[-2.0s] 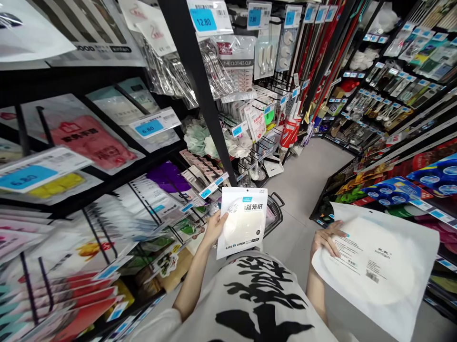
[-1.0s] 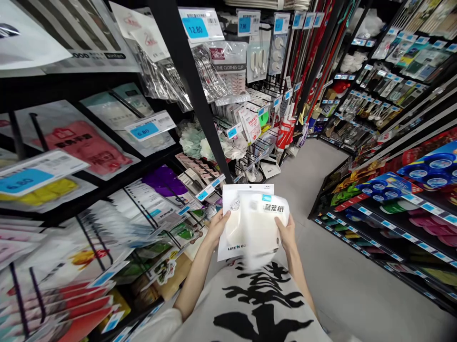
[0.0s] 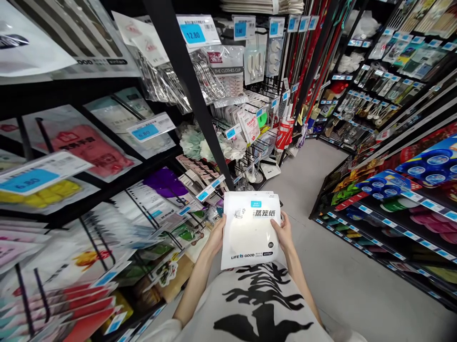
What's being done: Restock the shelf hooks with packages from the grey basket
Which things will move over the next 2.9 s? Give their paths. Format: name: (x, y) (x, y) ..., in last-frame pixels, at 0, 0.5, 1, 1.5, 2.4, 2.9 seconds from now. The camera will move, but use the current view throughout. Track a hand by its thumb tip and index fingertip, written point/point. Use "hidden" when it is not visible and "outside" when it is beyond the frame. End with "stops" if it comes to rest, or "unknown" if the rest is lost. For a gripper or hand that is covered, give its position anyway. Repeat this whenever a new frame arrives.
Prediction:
stack of white steamer paper packages: (251, 229) (251, 227) (255, 225) (259, 223) (258, 219) (255, 220)
left hand: (227, 215)/(235, 214) (234, 216)/(234, 214) (237, 219)/(239, 217) (241, 218)/(243, 217) (244, 214)/(242, 211) (242, 217)/(239, 215)
right hand: (273, 220)/(279, 211) (270, 221)/(271, 219) (275, 217)/(273, 215) stops

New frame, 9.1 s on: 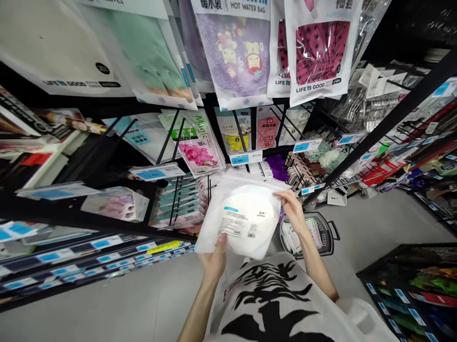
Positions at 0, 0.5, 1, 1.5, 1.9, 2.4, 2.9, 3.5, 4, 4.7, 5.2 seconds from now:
stack of white steamer paper packages: (241, 217) (229, 220) (238, 239) (173, 226) outside hidden outside outside hidden hidden hidden
left hand: (222, 233)/(214, 224) (215, 249)/(209, 236) (252, 267)/(259, 252) (132, 213)/(148, 217) unknown
right hand: (280, 202)/(275, 193) (259, 209)/(258, 202) (260, 220)/(250, 216) (173, 189)/(168, 195) unknown

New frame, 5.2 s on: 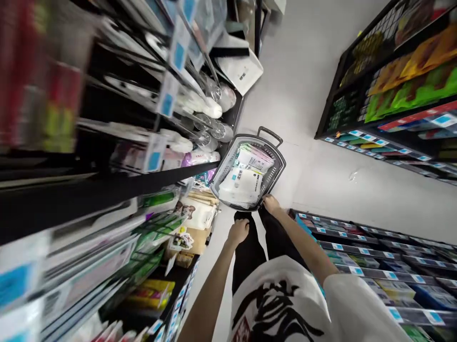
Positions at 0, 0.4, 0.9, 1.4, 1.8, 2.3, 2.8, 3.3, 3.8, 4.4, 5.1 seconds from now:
second stack of white steamer paper packages: (241, 185) (241, 185) (241, 182) (241, 180) (241, 175) (240, 176) (240, 176) (242, 176) (247, 174) (251, 279) outside
left hand: (247, 224)/(250, 223) (240, 199)/(243, 198) (236, 195)/(239, 196) (244, 186)/(244, 189) (237, 175)/(241, 176) (239, 182)/(233, 183) (238, 183)/(233, 179) (242, 182)/(240, 180) (246, 186)/(245, 186) outside/(189, 315) outside
right hand: (265, 202)/(262, 200) (256, 193)/(253, 193) (257, 188)/(255, 188) (255, 186)/(254, 185) (252, 184)/(255, 184) (252, 182)/(257, 182) (250, 184)/(256, 184) (250, 189)/(246, 189) (251, 193)/(251, 188) (316, 340)/(294, 283) outside

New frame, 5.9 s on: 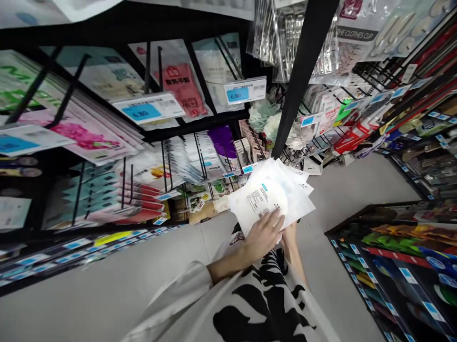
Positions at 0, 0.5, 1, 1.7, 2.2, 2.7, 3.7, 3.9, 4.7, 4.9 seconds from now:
second stack of white steamer paper packages: (271, 198) (273, 215) (260, 214) (223, 222) (206, 236) (224, 226) (276, 227) (277, 230) (297, 242) (299, 243)
left hand: (281, 233)/(285, 218) (253, 212)/(241, 190) (220, 216)/(220, 218) (184, 229)/(199, 219) (154, 239)/(165, 226) (168, 243)/(177, 224) (264, 239)/(269, 238) (265, 235)/(263, 236) (219, 226)/(203, 194) (216, 230)/(212, 207)

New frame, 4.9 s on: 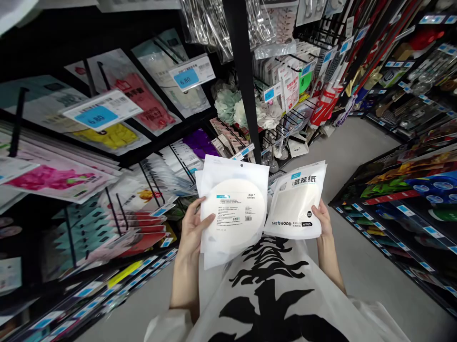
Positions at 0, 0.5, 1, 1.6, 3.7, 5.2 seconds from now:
second stack of white steamer paper packages: (294, 202) (287, 200) (272, 198) (261, 207) (248, 210) (235, 221)
left hand: (215, 214)/(205, 197) (235, 209)/(238, 196) (265, 211)/(268, 210) (252, 211)/(248, 206) (232, 209)/(232, 205) unknown
right hand: (313, 207)/(313, 195) (301, 209)/(301, 200) (270, 219)/(266, 225) (287, 208)/(286, 215) (267, 202)/(275, 188) (258, 194)/(257, 192)

